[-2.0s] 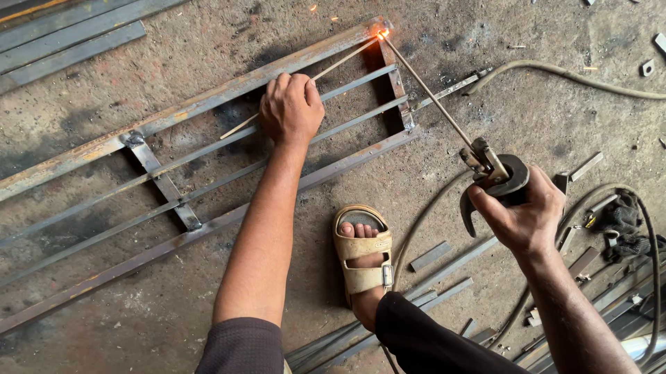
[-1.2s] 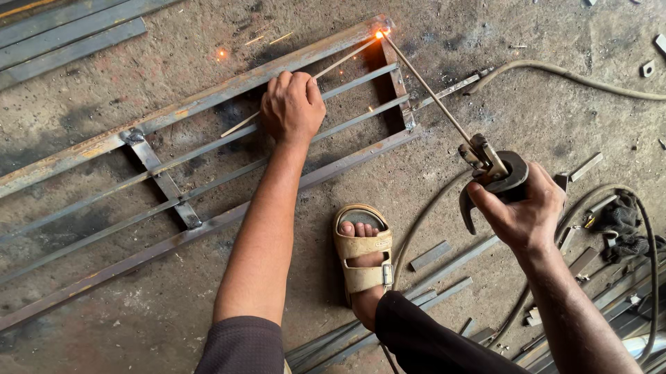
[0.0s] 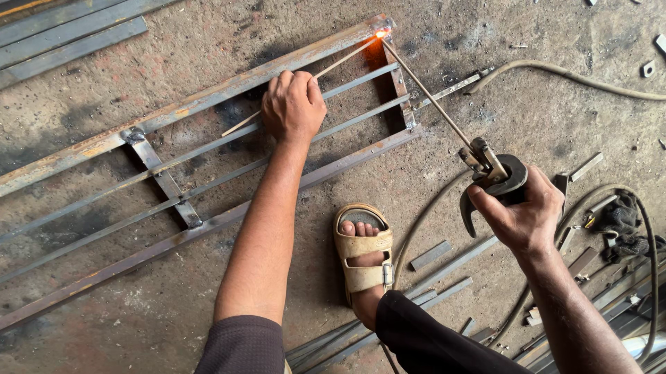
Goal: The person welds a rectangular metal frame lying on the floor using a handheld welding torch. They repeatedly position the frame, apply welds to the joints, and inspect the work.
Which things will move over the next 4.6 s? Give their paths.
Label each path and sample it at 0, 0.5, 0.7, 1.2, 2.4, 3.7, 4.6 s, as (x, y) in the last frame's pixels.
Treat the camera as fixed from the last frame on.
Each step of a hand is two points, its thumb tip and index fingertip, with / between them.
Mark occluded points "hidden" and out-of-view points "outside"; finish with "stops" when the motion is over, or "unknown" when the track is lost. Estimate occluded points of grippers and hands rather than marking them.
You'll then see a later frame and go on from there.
thin filler welding rod: (300, 86) (299, 87) (296, 86) (138, 76) (50, 99) (43, 101) (42, 102)
left hand: (311, 80)/(308, 83) (312, 79)/(308, 83) (309, 78)/(305, 80) (177, 78)/(180, 42) (90, 83)/(95, 82) (76, 92)/(79, 86) (74, 93)/(78, 89)
right hand: (473, 187)/(495, 168) (478, 185)/(498, 164) (483, 182)/(505, 162) (482, 176)/(502, 163) (479, 182)/(499, 165) (484, 178)/(508, 157) (472, 178)/(494, 160)

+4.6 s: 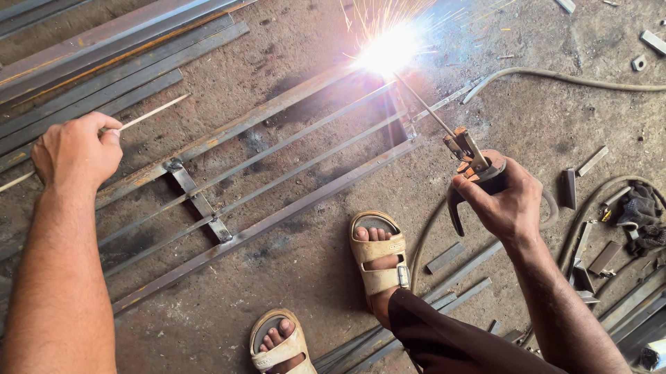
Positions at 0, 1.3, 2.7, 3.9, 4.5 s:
welding torch (electrode holder with electrode): (484, 170) (478, 170) (486, 167) (477, 170) (516, 181)
right hand: (459, 180)/(479, 163) (458, 181)/(476, 167) (464, 176)/(484, 157) (454, 180)/(473, 164) (494, 186)/(519, 172)

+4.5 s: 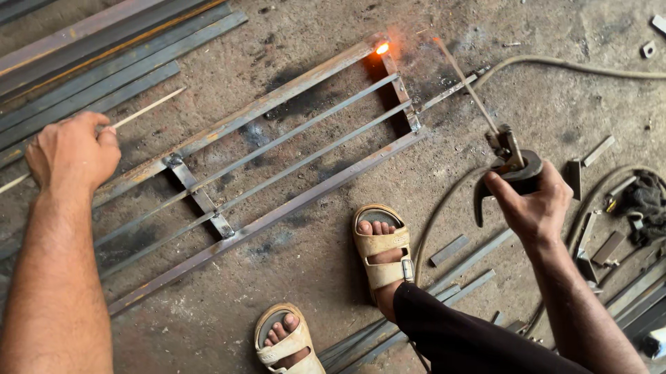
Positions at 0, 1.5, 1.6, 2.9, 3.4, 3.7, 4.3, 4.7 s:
welding torch (electrode holder with electrode): (517, 170) (518, 197) (513, 194) (521, 232) (498, 295) (488, 295) (467, 287) (466, 288)
thin filler welding rod: (88, 140) (239, 56) stops
rectangular metal frame with bars: (222, 188) (226, 178) (221, 180) (208, 207) (214, 234) (223, 234) (226, 240) (229, 239)
left hand: (108, 133)/(104, 126) (112, 196)/(101, 170) (114, 204)/(101, 178) (67, 259)/(45, 256) (108, 293)/(53, 263) (123, 289)/(57, 258) (122, 287)/(65, 267) (126, 291)/(62, 268)
right hand: (495, 176)/(520, 162) (509, 205)/(535, 198) (503, 202)/(530, 196) (523, 246)/(523, 231) (502, 313)/(500, 289) (489, 314)/(493, 290) (469, 303)/(480, 280) (466, 305)/(475, 279)

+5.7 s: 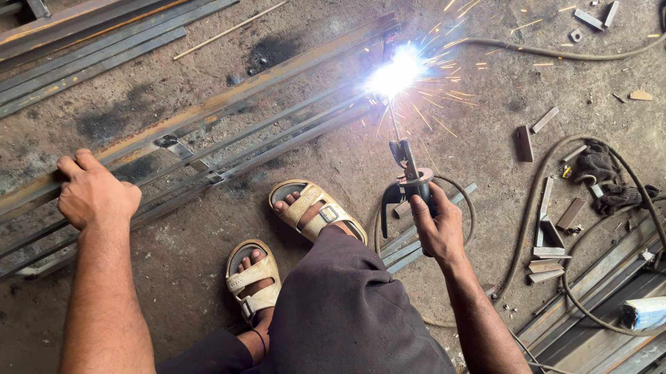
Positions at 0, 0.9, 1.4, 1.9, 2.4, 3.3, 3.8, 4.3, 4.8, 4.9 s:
welding torch (electrode holder with electrode): (415, 184) (430, 176) (428, 173) (427, 171) (429, 169) (430, 167) (432, 164) (478, 164) (458, 138) (454, 124)
right hand: (414, 197)/(420, 181) (430, 191)/(434, 176) (429, 185)/(432, 169) (426, 185)/(432, 169) (428, 182)/(433, 167) (430, 180)/(430, 168) (435, 177)/(433, 163) (475, 174)/(491, 164) (466, 146)/(464, 132) (461, 131)/(453, 124)

